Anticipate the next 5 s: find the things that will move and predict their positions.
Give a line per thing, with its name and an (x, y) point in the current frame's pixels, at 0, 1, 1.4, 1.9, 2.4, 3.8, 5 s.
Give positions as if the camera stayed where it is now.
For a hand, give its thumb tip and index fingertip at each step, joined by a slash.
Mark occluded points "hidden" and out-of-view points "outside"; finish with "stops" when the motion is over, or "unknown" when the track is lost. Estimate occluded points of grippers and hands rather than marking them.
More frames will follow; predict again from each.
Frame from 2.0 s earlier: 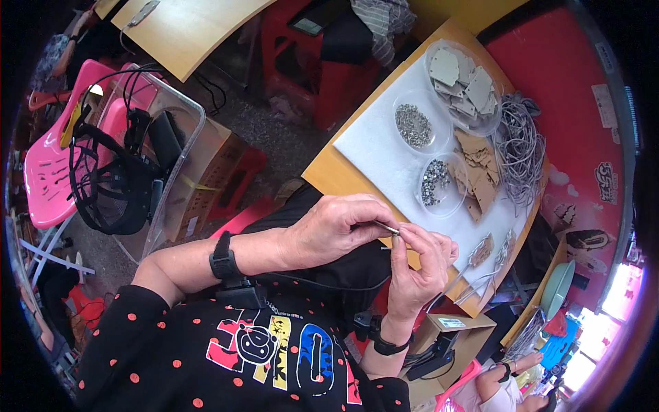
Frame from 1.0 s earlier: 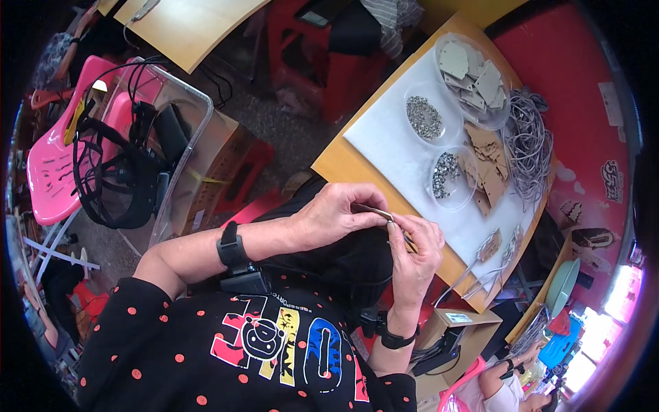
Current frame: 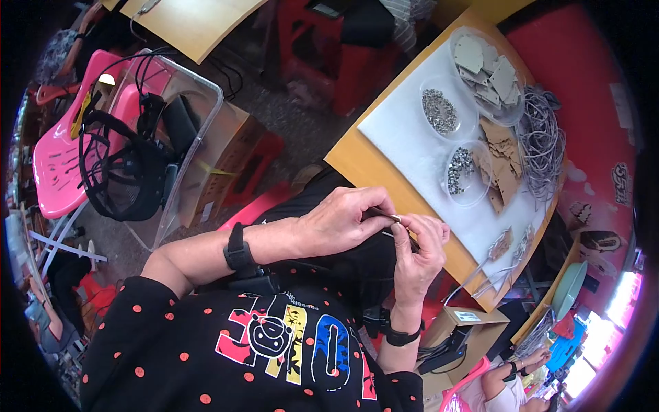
brown and white tag with grey cord: (391, 218) (385, 211) (377, 200) (383, 188) (397, 214) (349, 256) (357, 254)
small silver rivet post: hidden hidden hidden hidden (466, 150) (367, 262) (360, 263)
left hand: (389, 221)/(387, 211) (385, 211)/(389, 206) (368, 196)/(375, 189) (370, 181)/(375, 176) (378, 222)/(386, 213) (329, 268)/(326, 260) (339, 258)/(345, 254)
right hand: (392, 226)/(401, 221) (427, 223)/(433, 211) (448, 128)/(449, 124) (448, 122)/(448, 118) (475, 150)/(472, 139) (373, 270)/(371, 261) (362, 272)/(363, 259)

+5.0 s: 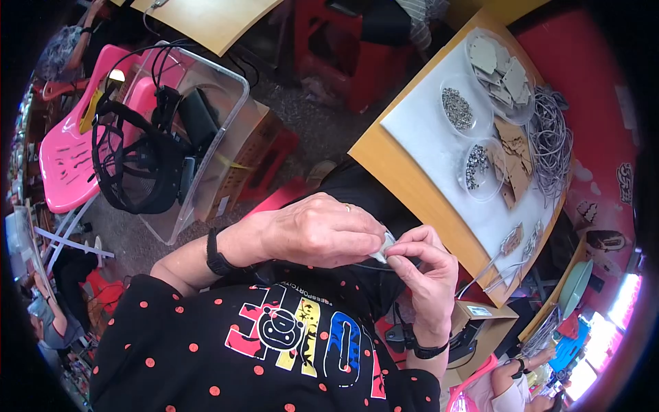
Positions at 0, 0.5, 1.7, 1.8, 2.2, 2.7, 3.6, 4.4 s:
brown and white tag with grey cord: (382, 244) (384, 243) (373, 223) (374, 222) (373, 227) (382, 218) (396, 205) (429, 209)
left hand: (364, 248)/(372, 244) (371, 246)/(374, 238) (373, 231)/(379, 220) (374, 228)/(379, 221) (379, 228)/(384, 228) (381, 204)/(384, 204) (395, 190)/(398, 193) (424, 189)/(427, 193)
right hand: (386, 262)/(388, 249) (383, 262)/(394, 246) (381, 239)/(385, 232) (384, 236)/(387, 228) (389, 229)/(395, 227) (477, 200)/(479, 196) (480, 188)/(483, 188) (462, 206)/(461, 202)

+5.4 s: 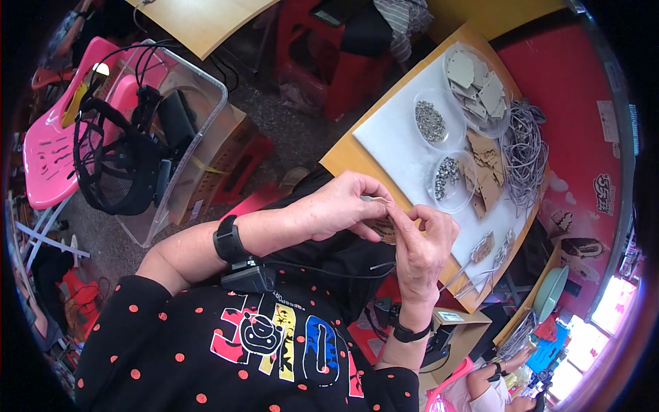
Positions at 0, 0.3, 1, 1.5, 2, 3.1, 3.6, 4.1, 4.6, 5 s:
brown and white tag with grey cord: (379, 220) (378, 223) (384, 218) (384, 217) (385, 218) (386, 218) (390, 223) (369, 196) (354, 205) (348, 198)
small silver rivet cap: hidden hidden (398, 217) (397, 218) (397, 219) (400, 223) (401, 235) hidden hidden hidden
left hand: (392, 204)/(395, 208) (389, 208)/(391, 211) (388, 210)/(392, 210) (388, 214)/(394, 214) (388, 218)/(393, 216) (394, 220)/(397, 220) (394, 223)/(396, 221) (369, 183)/(372, 182) (351, 188)/(354, 187) (345, 180)/(350, 181)
right hand: (397, 226)/(397, 210) (397, 224)/(399, 213) (401, 223)/(407, 216) (397, 224)/(405, 219) (398, 226)/(405, 220) (399, 228)/(406, 223) (403, 228)/(411, 227) (416, 253)/(416, 249) (322, 258)/(332, 261) (316, 265)/(324, 269)

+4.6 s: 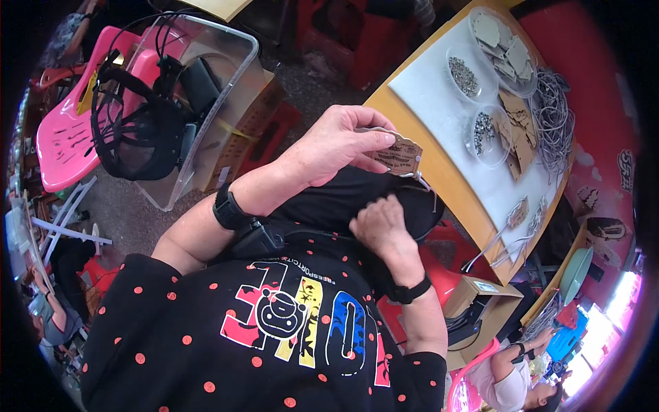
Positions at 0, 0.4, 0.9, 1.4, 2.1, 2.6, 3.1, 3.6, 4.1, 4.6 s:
brown and white tag with grey cord: (395, 153) (389, 147) (402, 197) (403, 194) (394, 182) (446, 190) (468, 175) (472, 173) (474, 177) (476, 182)
small silver rivet cap: hidden hidden hidden hidden (462, 209) (493, 221) (503, 195) (506, 186) (483, 185) (482, 190)
left hand: (392, 135)/(394, 135) (384, 127)/(389, 130) (406, 187)/(408, 191) (406, 182)/(408, 186) (394, 164)/(397, 166) (451, 172)/(449, 170) (476, 160)/(470, 160) (479, 161)/(472, 162) (486, 172)/(482, 173) (487, 183)/(485, 186)
right hand: (357, 223)/(366, 226) (350, 231)/(357, 236) (373, 215)/(376, 217) (368, 224)/(372, 226) (475, 217)/(464, 204) (496, 231)/(494, 219) (508, 202)/(504, 192) (510, 192)/(504, 182) (479, 192)/(487, 186) (479, 196)/(488, 192)

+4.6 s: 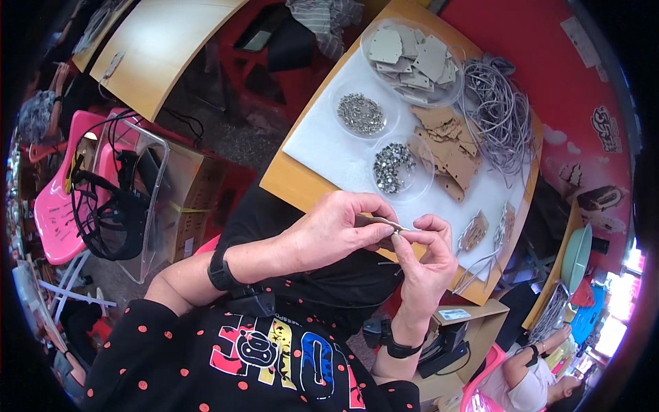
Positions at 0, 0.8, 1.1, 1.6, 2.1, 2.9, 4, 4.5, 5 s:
brown and white tag with grey cord: (382, 227) (381, 227) (382, 228) (378, 231) (380, 229) (371, 236) (372, 240) (363, 244) (350, 223)
left hand: (390, 228)/(394, 229) (388, 230)/(394, 227) (386, 235)/(393, 225) (385, 246)/(391, 229) (382, 241)/(390, 225) (370, 248)/(384, 215) (360, 246)/(370, 238) (358, 245)/(365, 237) (352, 228)/(358, 214)
right hand: (393, 239)/(403, 233) (390, 239)/(402, 232) (391, 239)/(403, 227) (389, 240)/(400, 233) (390, 238)/(401, 232) (381, 244)/(389, 241) (376, 247)/(383, 241) (369, 246)/(377, 243) (367, 235)/(375, 230)

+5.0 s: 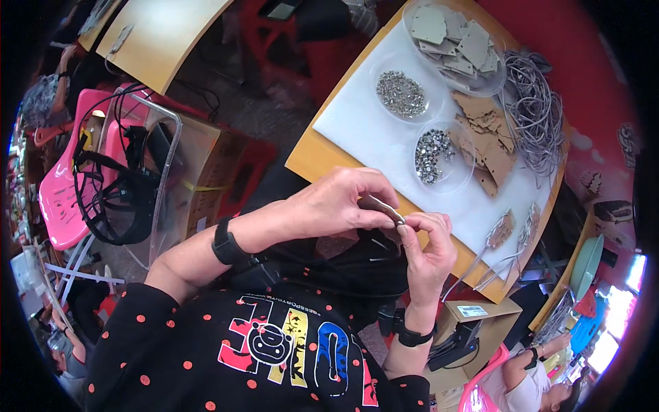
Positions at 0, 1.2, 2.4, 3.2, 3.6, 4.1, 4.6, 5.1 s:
brown and white tag with grey cord: (384, 213) (344, 174) (368, 210) (373, 240) (374, 241) (375, 241) stops
small silver rivet post: hidden (407, 88) (419, 180) (400, 254) (388, 258) (388, 258) (389, 256) (392, 253)
left hand: (387, 220)/(393, 205) (339, 163)/(352, 156) (375, 191)/(383, 190) (355, 256)/(362, 249) (360, 257)/(363, 247) (359, 258)/(364, 248) (360, 253)/(363, 243) (354, 255)/(357, 246)
right hand: (400, 227)/(409, 223) (412, 96)/(416, 91) (426, 189)/(426, 175) (395, 262)/(404, 248) (388, 263)/(388, 252) (389, 263)/(389, 252) (389, 263)/(388, 250) (391, 260)/(396, 247)

